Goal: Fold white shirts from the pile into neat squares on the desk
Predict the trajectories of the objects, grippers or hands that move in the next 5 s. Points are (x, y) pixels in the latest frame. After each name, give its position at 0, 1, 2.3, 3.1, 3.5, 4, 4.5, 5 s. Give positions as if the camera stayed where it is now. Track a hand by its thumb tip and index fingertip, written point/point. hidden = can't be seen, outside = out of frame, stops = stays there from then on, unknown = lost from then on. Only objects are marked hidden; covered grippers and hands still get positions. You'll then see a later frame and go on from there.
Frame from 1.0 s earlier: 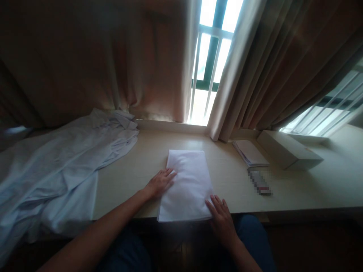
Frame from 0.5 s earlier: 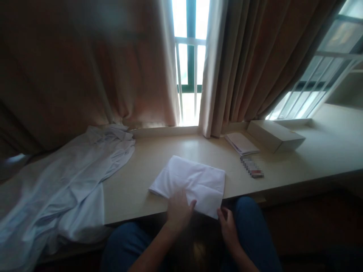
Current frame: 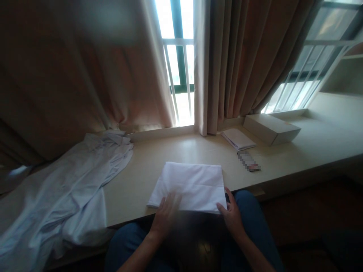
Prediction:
folded white shirt: (190, 187) (190, 176) (193, 183) (193, 182) (194, 180) (192, 178) stops
left hand: (172, 210)/(182, 196) (150, 185)/(150, 180) (172, 167)/(169, 172) (169, 166)/(169, 166) (169, 165)/(168, 166) (169, 162)/(168, 164) (167, 163)/(166, 163) (165, 163)/(163, 164)
right hand: (218, 204)/(223, 190) (227, 160)/(226, 162) (211, 159)/(211, 160) (210, 158)/(210, 156) (210, 154)/(213, 157) stops

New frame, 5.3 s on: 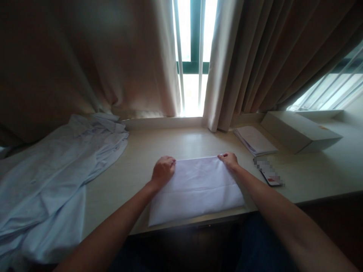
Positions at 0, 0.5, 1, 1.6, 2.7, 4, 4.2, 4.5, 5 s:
left hand: (176, 165)/(177, 163) (190, 174)/(185, 162) (182, 170)/(176, 161) (171, 172)/(162, 163) (180, 206)/(175, 186) (203, 179)/(199, 165) (202, 179)/(198, 166) (194, 178)/(189, 166) (164, 189)/(160, 194)
right hand: (218, 156)/(221, 158) (203, 161)/(204, 156) (195, 167)/(197, 157) (179, 192)/(182, 173) (221, 191)/(225, 176) (228, 177)/(232, 179) unknown

